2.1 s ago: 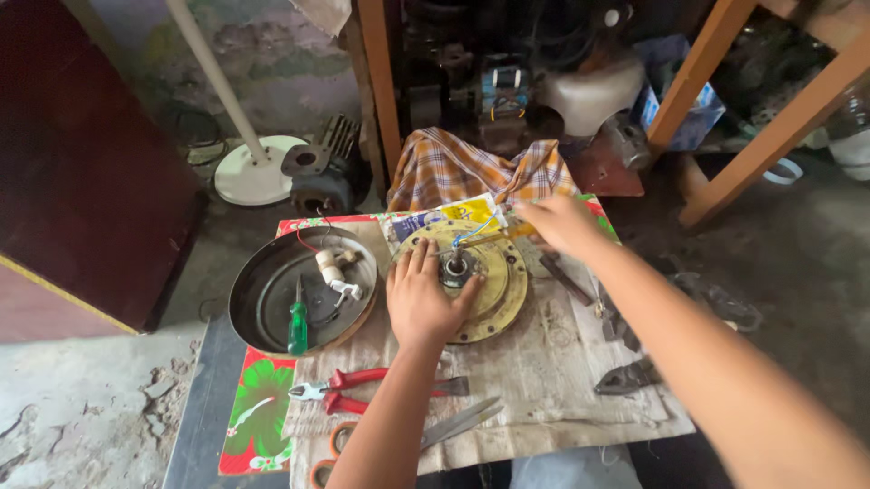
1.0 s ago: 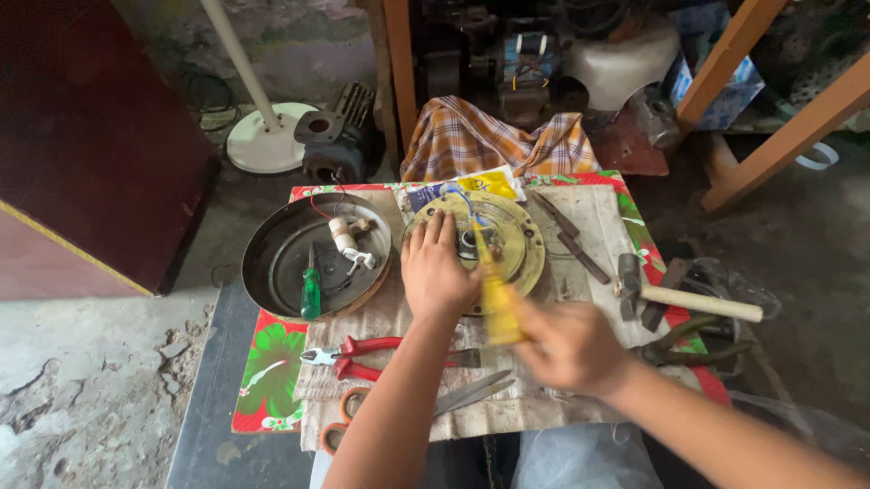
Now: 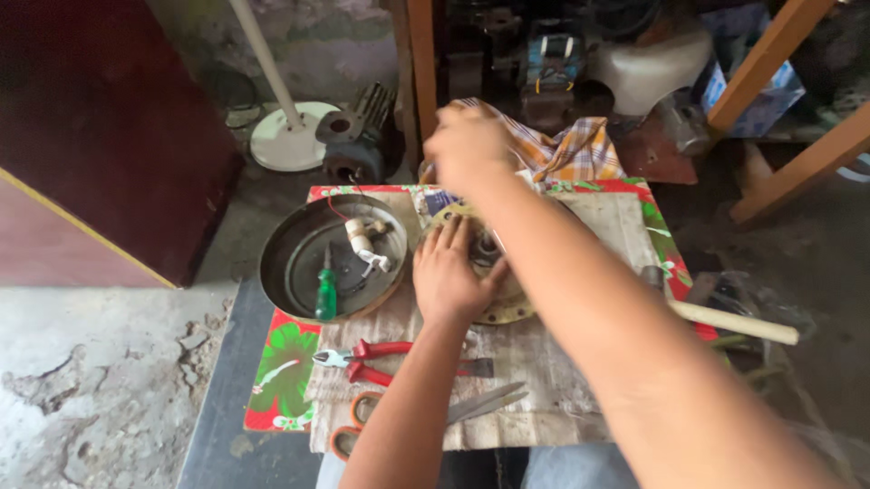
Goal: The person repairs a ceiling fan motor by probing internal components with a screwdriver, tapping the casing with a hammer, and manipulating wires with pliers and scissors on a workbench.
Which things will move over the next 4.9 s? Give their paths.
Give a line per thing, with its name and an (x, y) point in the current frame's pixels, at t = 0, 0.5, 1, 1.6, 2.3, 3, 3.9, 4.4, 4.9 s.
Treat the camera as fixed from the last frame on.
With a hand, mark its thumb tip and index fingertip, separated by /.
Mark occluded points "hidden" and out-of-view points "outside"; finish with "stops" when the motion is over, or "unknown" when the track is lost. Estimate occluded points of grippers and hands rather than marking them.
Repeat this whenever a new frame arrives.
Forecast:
yellow-handled screwdriver: (471, 276) (516, 262) (444, 167) (505, 269) (541, 233) (534, 249) (529, 280) (525, 302) (443, 280)
left hand: (506, 261)/(460, 216) (507, 258)/(460, 217) (510, 255)/(462, 214) (496, 267)/(459, 220) (507, 259)/(455, 220) (520, 288)/(463, 218) (525, 308)/(458, 219) (507, 301)/(454, 228) (503, 302)/(463, 229)
right hand: (443, 167)/(433, 162) (527, 347)/(525, 249) (447, 178)/(450, 150) (516, 334)/(454, 304) (514, 188)/(521, 190) (546, 236)/(562, 236) (548, 275)/(568, 245) (523, 342)/(513, 343) (466, 276)/(485, 260)

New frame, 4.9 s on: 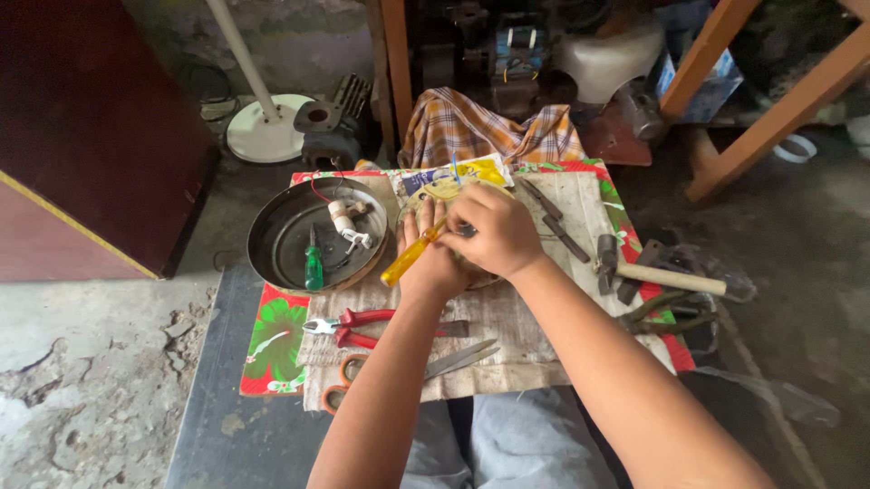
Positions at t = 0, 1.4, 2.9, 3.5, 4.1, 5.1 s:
yellow-handled screwdriver: (423, 243) (465, 126) (494, 206) (503, 234) hidden hidden
left hand: (479, 266)/(441, 200) (475, 146)/(461, 146) (578, 254)/(549, 230) (534, 297)/(548, 266) (412, 269)/(398, 236) (479, 285)/(436, 251)
right hand: (444, 240)/(460, 223) (480, 277)/(483, 195) (485, 248)/(488, 232) (503, 236)/(488, 206) (473, 280)/(492, 189) (478, 279)/(491, 190)

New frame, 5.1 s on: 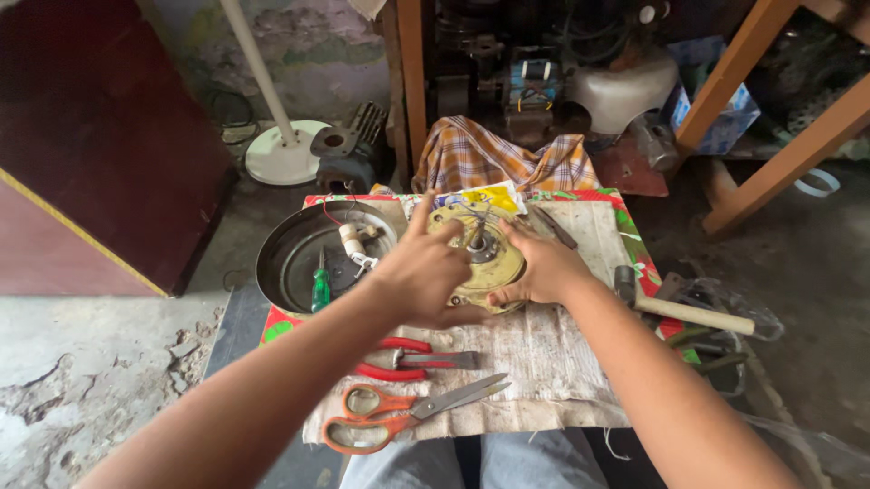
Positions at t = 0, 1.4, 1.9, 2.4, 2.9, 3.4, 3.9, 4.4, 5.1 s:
yellow-handled screwdriver: hidden (570, 223) (408, 212) (559, 262) (437, 171) (441, 232) (445, 295) (448, 321) (353, 265)
left hand: (493, 318)/(448, 280) (601, 259)/(562, 232) (437, 235)/(405, 225) (544, 253)/(566, 245) (466, 245)/(461, 211) (498, 230)/(491, 219) (470, 252)/(474, 258) (421, 278)/(437, 276) (484, 279)/(455, 203)
right hand: (491, 310)/(506, 219) (503, 289)/(508, 241) (486, 304)/(508, 219) (491, 304)/(517, 239) (485, 304)/(508, 219) stops

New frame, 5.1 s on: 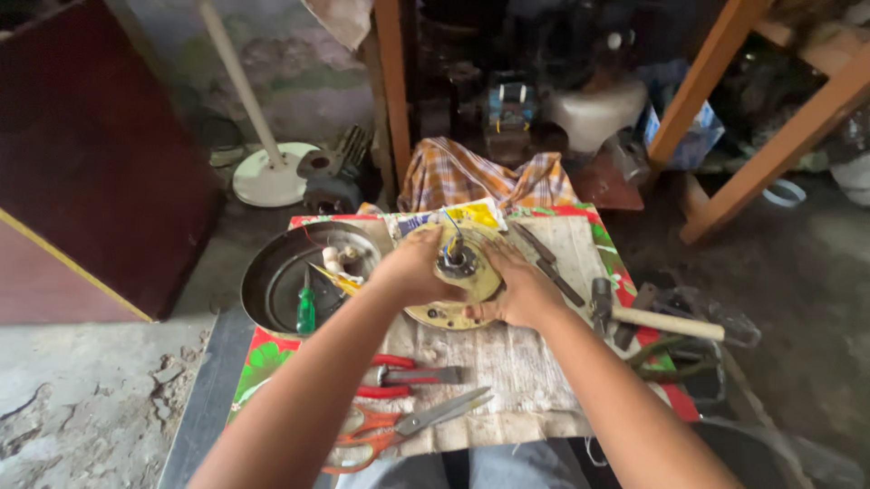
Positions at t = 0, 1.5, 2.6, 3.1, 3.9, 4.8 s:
hammer with pale wooden handle: (650, 319) (560, 274) (568, 279) (571, 277) (575, 276) (563, 271)
left hand: (464, 297)/(435, 224) (495, 295)/(446, 240) (495, 295)/(444, 239) (478, 245)/(429, 226) (475, 251)/(459, 234) (475, 251)/(455, 230)
right hand: (467, 321)/(484, 241) (566, 264)/(548, 274) (561, 277)/(559, 290) (560, 279)/(562, 294) (582, 270)/(563, 281) (573, 260)/(549, 273)

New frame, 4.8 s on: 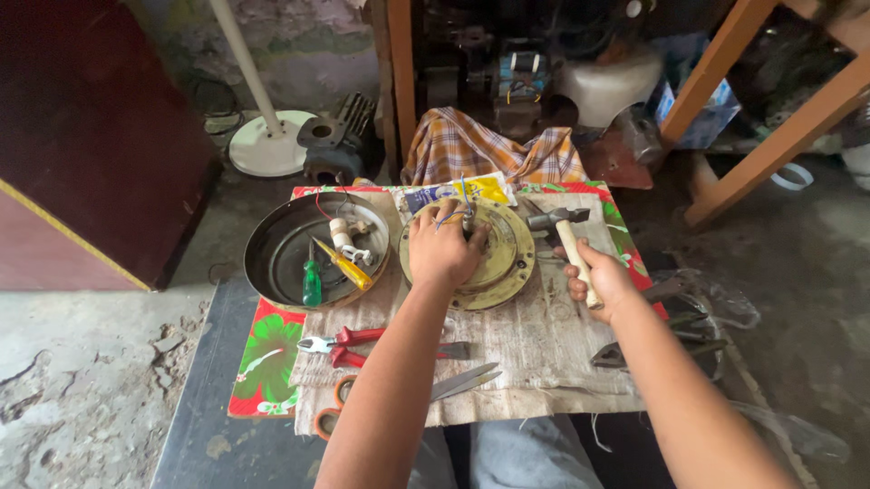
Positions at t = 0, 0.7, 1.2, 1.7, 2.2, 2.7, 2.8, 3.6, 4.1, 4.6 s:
hammer with pale wooden handle: (572, 251) (575, 249) (576, 250) (569, 253) (570, 253) (571, 255) (571, 254) (570, 255) (571, 253) (553, 250)
left hand: (486, 228)/(465, 207) (486, 248)/(489, 212) (475, 229)/(448, 216) (473, 230)/(443, 218) (473, 227)/(445, 220) (473, 226)/(446, 220) (472, 228)/(446, 220) (480, 235)/(447, 220) (501, 260)/(450, 214) (497, 260)/(449, 216)
right hand: (583, 240)/(558, 252) (584, 240)/(560, 251) (587, 243)/(563, 253) (578, 245)/(553, 257) (578, 244)/(552, 256) (580, 245)/(552, 255) (580, 246)/(553, 256) (578, 245)/(554, 256) (578, 245)/(555, 253) (549, 259)/(547, 253)

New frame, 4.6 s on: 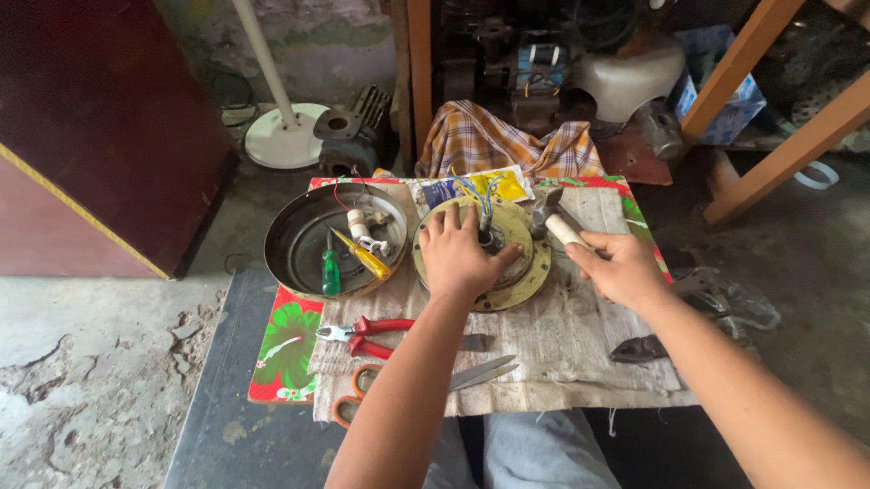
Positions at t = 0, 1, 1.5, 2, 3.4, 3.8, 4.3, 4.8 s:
hammer with pale wooden handle: (574, 242) (573, 218) (568, 237) (576, 249) (610, 255) (604, 254) (614, 249) (603, 244)
left hand: (517, 251)/(468, 205) (516, 250)/(466, 207) (518, 250)/(467, 205) (518, 249)/(465, 206) (509, 243)/(463, 188) (511, 279)/(495, 201) (509, 228)/(451, 220) (515, 231)/(484, 194)
right hand: (570, 251)/(567, 245) (572, 219)/(562, 230) (567, 242)/(568, 248) (586, 238)/(560, 255) (620, 248)/(596, 267) (613, 244)/(589, 262) (625, 240)/(601, 257) (612, 235)/(588, 250)

